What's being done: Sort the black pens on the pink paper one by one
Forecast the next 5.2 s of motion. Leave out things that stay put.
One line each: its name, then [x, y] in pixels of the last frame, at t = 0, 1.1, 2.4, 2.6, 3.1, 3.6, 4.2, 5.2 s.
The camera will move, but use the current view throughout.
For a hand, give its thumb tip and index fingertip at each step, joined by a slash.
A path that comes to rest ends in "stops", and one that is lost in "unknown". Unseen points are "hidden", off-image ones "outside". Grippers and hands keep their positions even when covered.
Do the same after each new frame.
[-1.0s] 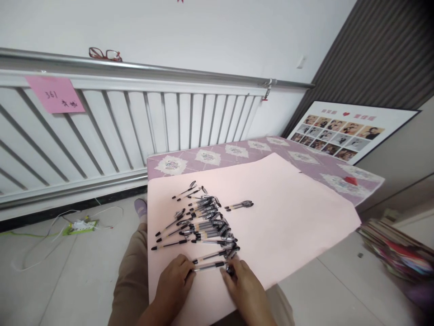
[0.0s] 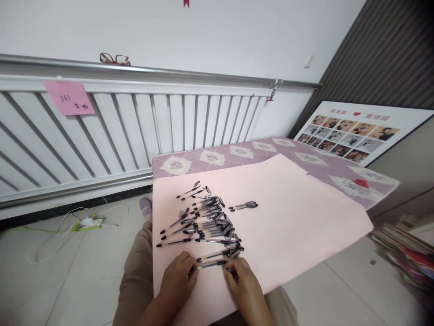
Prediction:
right hand: [228, 268]/[225, 269] [235, 262]/[231, 261] [230, 269]/[231, 272] [229, 268]/[231, 272] [228, 268]/[228, 270] [227, 266]/[227, 273] [226, 264]/[226, 275] [224, 264]/[229, 278]

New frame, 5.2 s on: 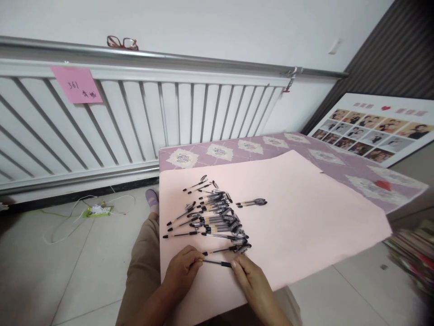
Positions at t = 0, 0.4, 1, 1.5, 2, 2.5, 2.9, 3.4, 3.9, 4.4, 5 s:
clear and black pen cap: hidden hidden hidden hidden hidden hidden hidden [241, 263] [239, 267] [241, 274] [242, 259]
right hand: [232, 260]/[236, 274] [233, 261]/[235, 269] [233, 261]/[233, 266] [235, 259]/[235, 270] [234, 259]/[237, 270] [233, 259]/[238, 272] [228, 259]/[231, 271] [247, 257]/[243, 262] [246, 271]/[234, 255] [247, 279]/[238, 272] [243, 254]/[243, 248]

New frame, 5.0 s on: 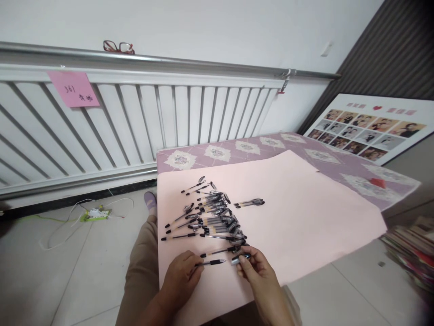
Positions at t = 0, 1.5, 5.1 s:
black gel pen: [207, 264] [208, 262] [253, 208]
clear and black pen cap: [240, 259] [221, 261] hidden
right hand: [241, 254]/[241, 248] [218, 259]/[217, 257] [261, 227]/[258, 228]

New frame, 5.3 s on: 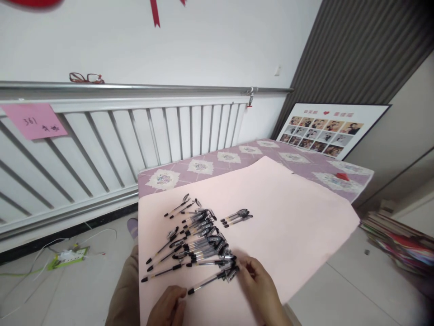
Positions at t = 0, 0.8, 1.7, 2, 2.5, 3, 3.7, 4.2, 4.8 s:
black gel pen: [205, 283] [205, 283] [211, 279] [202, 285] [195, 292] [195, 291] [196, 291] [195, 291] [198, 295]
right hand: [240, 263]/[237, 262] [234, 284]/[230, 272] [231, 284]/[228, 276] [228, 284]/[223, 277] [225, 280]/[219, 276] [223, 277]/[218, 275] [221, 277]/[217, 276] [227, 272]/[227, 275] [216, 290]/[221, 297]

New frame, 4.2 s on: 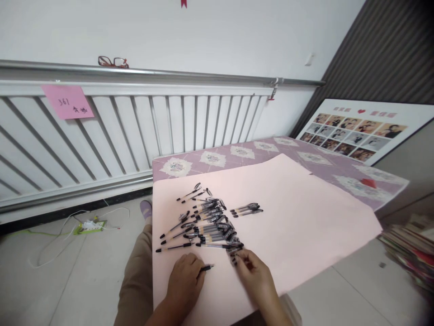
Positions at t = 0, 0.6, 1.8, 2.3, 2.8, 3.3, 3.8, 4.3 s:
right hand: [236, 256]/[236, 259] [224, 269]/[229, 276] [223, 272]/[228, 278] [221, 274]/[224, 279] [218, 274]/[219, 276] [215, 273]/[217, 277] [214, 272]/[217, 279] [213, 273]/[213, 275]

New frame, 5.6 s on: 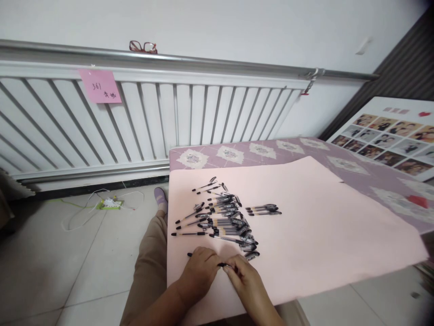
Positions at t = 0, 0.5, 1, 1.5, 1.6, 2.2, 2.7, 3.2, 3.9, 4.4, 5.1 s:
clear and black pen cap: [253, 255] [253, 255] [253, 255] [253, 255] [252, 256] [248, 259] [248, 263] [257, 270] [242, 268] [234, 266] hidden
left hand: [219, 263]/[222, 265] [219, 263]/[221, 258] [218, 261]/[220, 260] [218, 260]/[221, 260] [218, 261]/[221, 261] [217, 261]/[221, 261] [218, 261]/[222, 260] [217, 261]/[221, 260] [217, 261]/[221, 260] [217, 261]/[221, 260] [214, 261]/[220, 254]
right hand: [226, 264]/[228, 272] [229, 264]/[228, 269] [232, 266]/[232, 269] [241, 262]/[239, 265] [251, 258]/[247, 258] [252, 262]/[249, 256] [250, 266]/[245, 260] [256, 270]/[252, 267] [240, 268]/[237, 266] [234, 267]/[232, 268] [223, 268]/[219, 265]

